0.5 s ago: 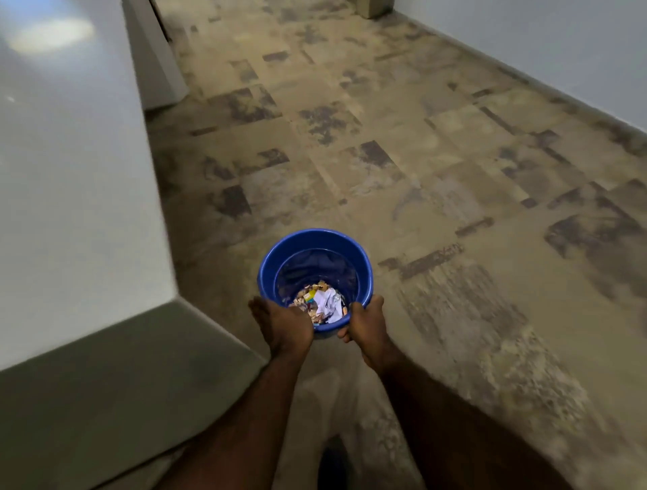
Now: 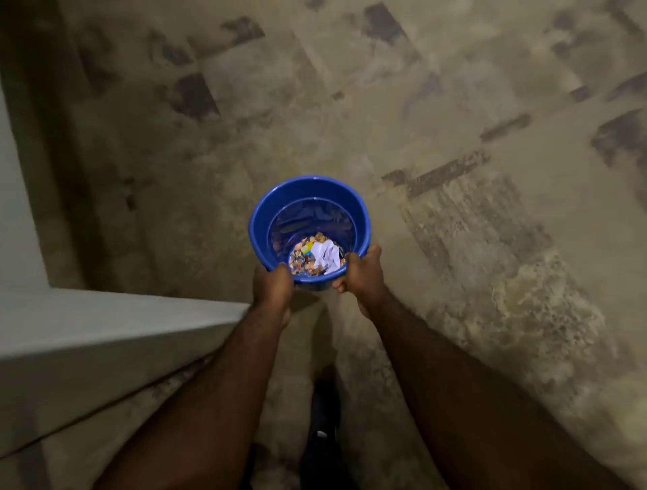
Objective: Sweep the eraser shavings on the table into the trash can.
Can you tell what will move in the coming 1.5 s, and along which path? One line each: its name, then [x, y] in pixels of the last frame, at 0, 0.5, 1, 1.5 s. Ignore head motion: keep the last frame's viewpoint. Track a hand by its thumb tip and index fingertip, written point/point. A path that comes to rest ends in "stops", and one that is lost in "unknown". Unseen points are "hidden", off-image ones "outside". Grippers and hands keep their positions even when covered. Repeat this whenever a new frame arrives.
blue plastic trash can: [310, 231] [303, 267] [281, 270] [287, 280]
left hand: [287, 269]/[285, 259] [293, 299]/[288, 291] [290, 303]/[292, 298] [297, 311]/[301, 309]
right hand: [351, 258]/[357, 253] [326, 285]/[343, 274] [300, 307]/[301, 292] [299, 310]/[304, 300]

